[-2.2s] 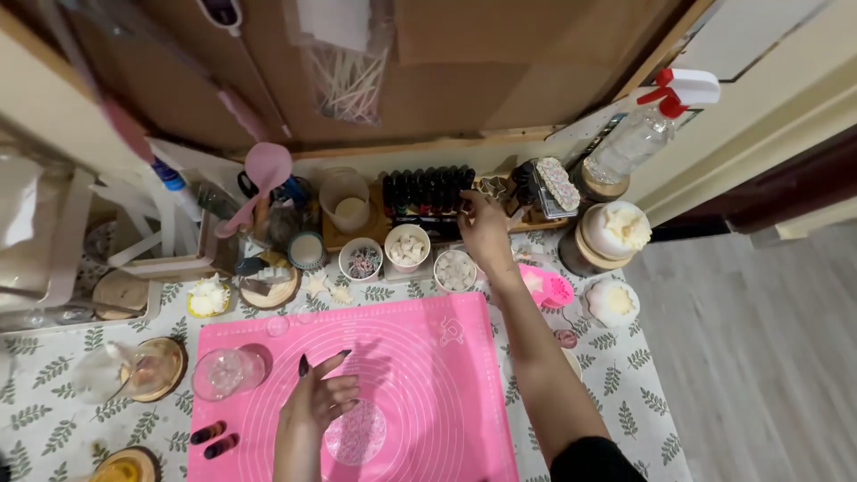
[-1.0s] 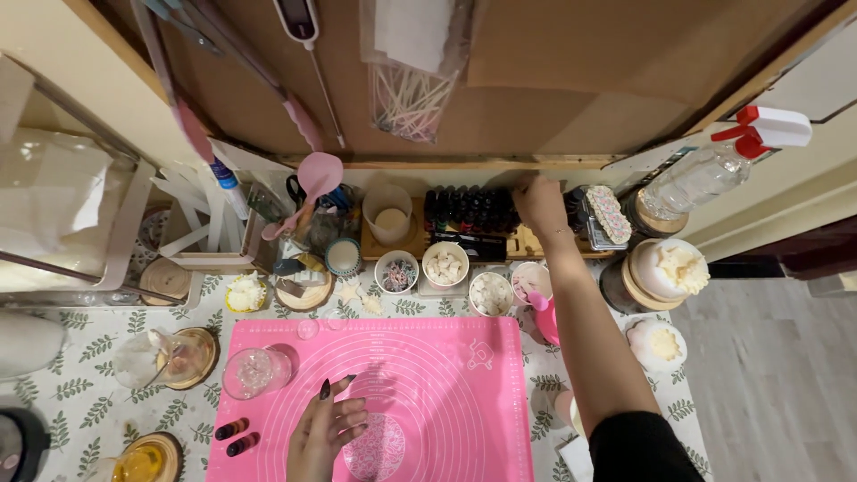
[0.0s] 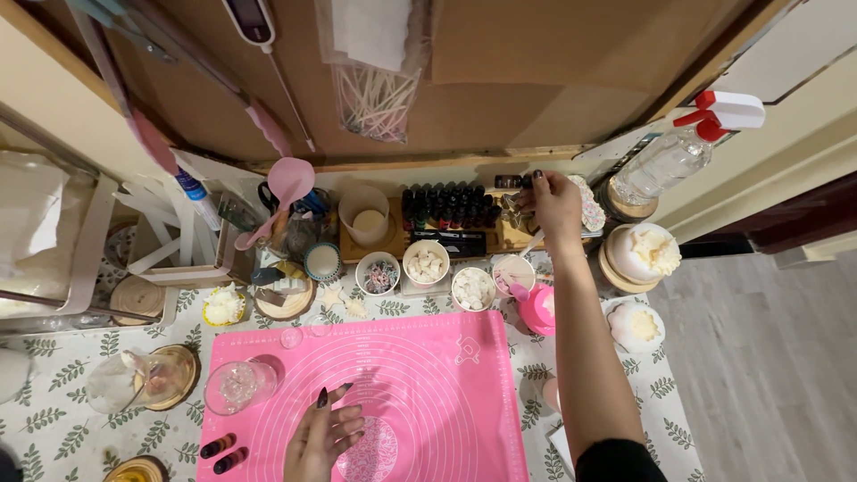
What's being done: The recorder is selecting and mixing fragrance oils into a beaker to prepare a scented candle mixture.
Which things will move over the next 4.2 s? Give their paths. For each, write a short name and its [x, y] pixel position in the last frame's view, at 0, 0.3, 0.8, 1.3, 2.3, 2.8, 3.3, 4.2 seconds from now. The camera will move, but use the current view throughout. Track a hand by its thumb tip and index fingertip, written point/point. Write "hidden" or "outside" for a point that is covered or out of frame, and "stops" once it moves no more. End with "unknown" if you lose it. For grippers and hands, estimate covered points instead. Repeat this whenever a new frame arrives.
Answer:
small dark purple bottle: hidden hidden hidden hidden [444, 218] [430, 219] [408, 196] hidden
left hand: [321, 401]/[342, 393] [316, 407]/[336, 399] [320, 408]/[340, 399] [319, 408]/[340, 401] [302, 416]/[322, 408] [306, 416]/[325, 411] [309, 419]/[328, 410] [330, 399]/[346, 392]
right hand: [538, 174]/[528, 177] [536, 172]/[528, 176] [497, 182]/[500, 180] [425, 203]/[428, 194] [467, 217]/[456, 189] [439, 205]/[430, 186] [398, 195]/[401, 182] [479, 199]/[489, 194]

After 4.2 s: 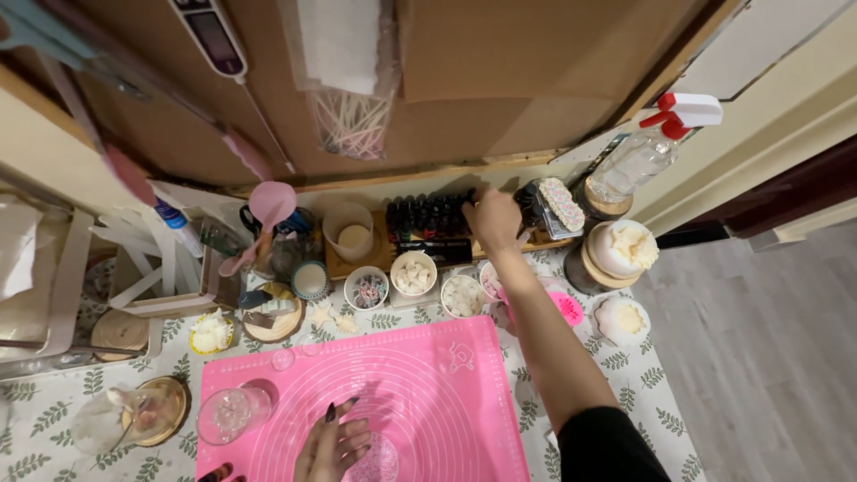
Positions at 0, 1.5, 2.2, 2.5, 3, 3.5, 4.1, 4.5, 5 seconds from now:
paper cup of white wax chunks: [462, 297] [462, 297] [462, 297] [462, 297] [462, 297] [454, 287] [374, 344] [364, 336] [370, 322]
small dark brown bottle: hidden hidden hidden hidden hidden hidden [466, 266] [454, 270] [478, 182]
left hand: [330, 417]/[346, 408] [317, 361]/[341, 345] [323, 282]/[339, 275] [328, 282]/[339, 275] [346, 305]/[350, 290] [407, 354]/[407, 339] [399, 355]/[363, 331] [389, 342]/[356, 321] [392, 329]/[353, 307]
right hand: [466, 205]/[475, 199] [473, 195]/[475, 190] [472, 199]/[465, 189] [492, 194]/[486, 187] [495, 250]/[491, 242] [456, 317]/[458, 266] [455, 295]/[448, 288] [462, 289]/[454, 269] [484, 187]/[490, 173]

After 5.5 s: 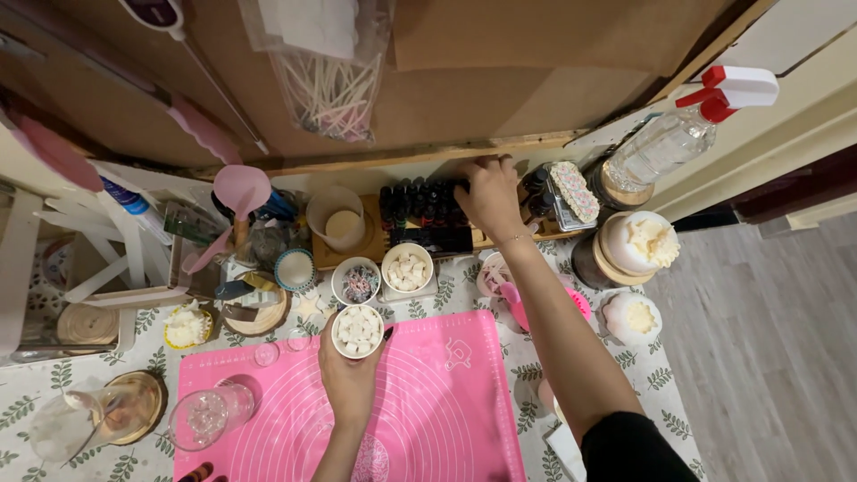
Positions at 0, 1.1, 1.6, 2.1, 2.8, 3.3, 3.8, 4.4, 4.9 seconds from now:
small bottle with light blue label: hidden [478, 176] [457, 184] hidden hidden hidden hidden hidden hidden
left hand: [385, 339]/[340, 313] [386, 340]/[335, 314] [384, 347]/[327, 322] [380, 346]/[326, 324] [377, 348]/[325, 325] [378, 350]/[323, 328] [371, 356]/[322, 335] [346, 356]/[301, 340] [347, 359]/[303, 341]
right hand: [459, 187]/[462, 171] [499, 170]/[496, 167] [454, 183]/[456, 174] [448, 201]/[454, 185] [451, 190]/[455, 178] [457, 193]/[468, 183] [464, 195]/[472, 184] [519, 178]/[507, 182] [519, 177]/[509, 188]

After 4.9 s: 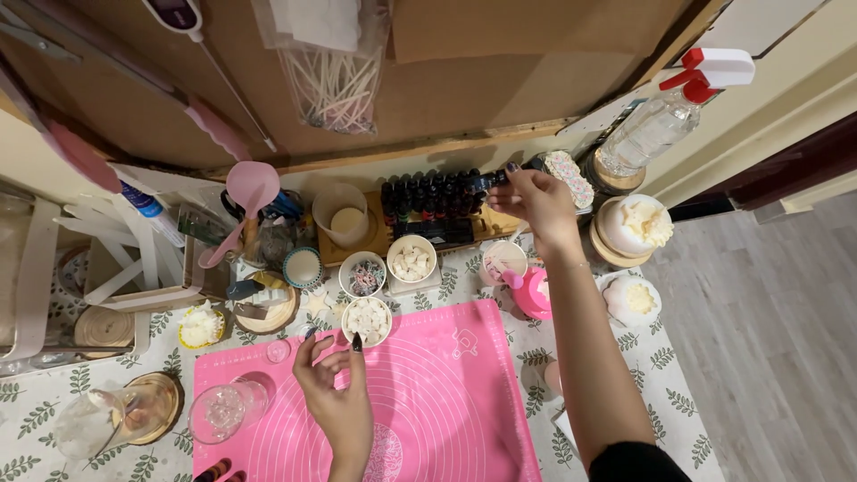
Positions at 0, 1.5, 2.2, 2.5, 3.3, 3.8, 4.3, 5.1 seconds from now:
small orange bottle with black cap: [233, 478] [233, 478] [233, 478] [233, 478] [252, 469] outside outside outside
small dark bottle with blue-black label: [493, 178] outside outside outside outside stops
left hand: [357, 353]/[313, 338] outside outside outside outside outside outside outside
right hand: [514, 170]/[506, 181] outside/[285, 464] outside/[270, 477] outside [244, 480]/[267, 449] outside outside outside

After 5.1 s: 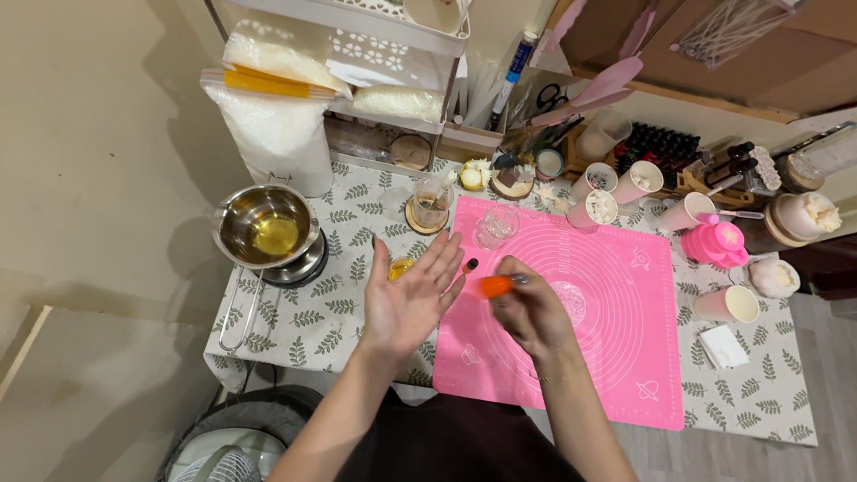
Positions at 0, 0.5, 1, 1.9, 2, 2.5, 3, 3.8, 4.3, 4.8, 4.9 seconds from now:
small orange bottle with black cap: [497, 285] [493, 299] [470, 312] [531, 324] [461, 313] [436, 291] [443, 329] [427, 298] [425, 301] [441, 278] [438, 271]
left hand: [375, 236]/[453, 230] [381, 245]/[459, 245] [385, 249]/[465, 253] [402, 248]/[475, 260] [410, 247]/[483, 264] [430, 288]/[447, 280] [436, 338]/[434, 321] [409, 306]/[402, 303] [416, 315]/[415, 294] [373, 286]/[371, 300] [365, 287]/[364, 298]
right hand: [500, 281]/[490, 287] [488, 295]/[487, 292] [497, 304]/[496, 299] [511, 309]/[516, 303] [488, 308]/[491, 300] [448, 309]/[442, 307] [458, 322]/[448, 328] [441, 301]/[427, 298] [445, 297]/[433, 300] [458, 282]/[447, 285] [455, 274]/[447, 278]

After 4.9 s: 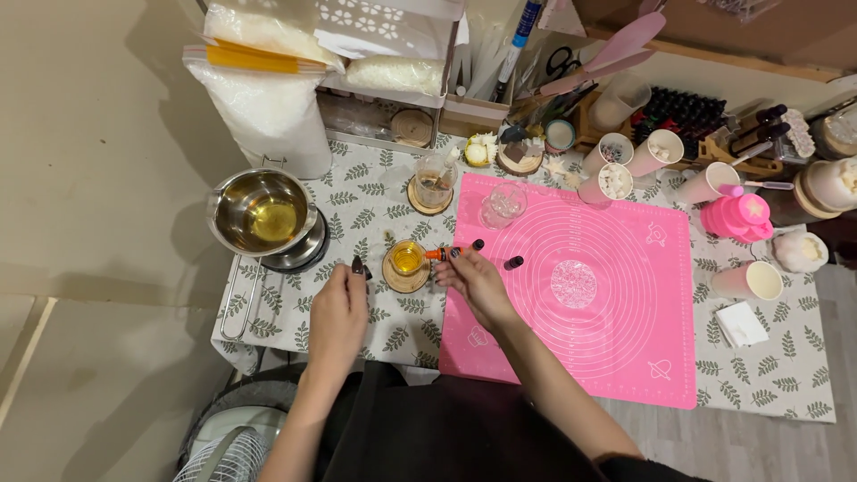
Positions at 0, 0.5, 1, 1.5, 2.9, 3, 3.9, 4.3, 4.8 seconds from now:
small orange bottle with black cap: [439, 253] [429, 237] [425, 237] [424, 238] [419, 280] [419, 287] [443, 277] [526, 281] [678, 231]
left hand: [360, 271]/[360, 282] [344, 276]/[345, 290] [345, 280]/[346, 292] [352, 280]/[350, 294] [394, 285]/[399, 289] [397, 292]/[396, 298] [420, 277]/[416, 295] [521, 275]/[503, 275] [677, 221]/[651, 218]
right hand: [456, 256]/[448, 260] [424, 242]/[432, 239] [422, 243]/[430, 238] [421, 243]/[429, 238] [440, 276]/[424, 282] [438, 284]/[428, 290] [458, 283]/[447, 280] [532, 282]/[523, 285] [674, 249]/[678, 226]

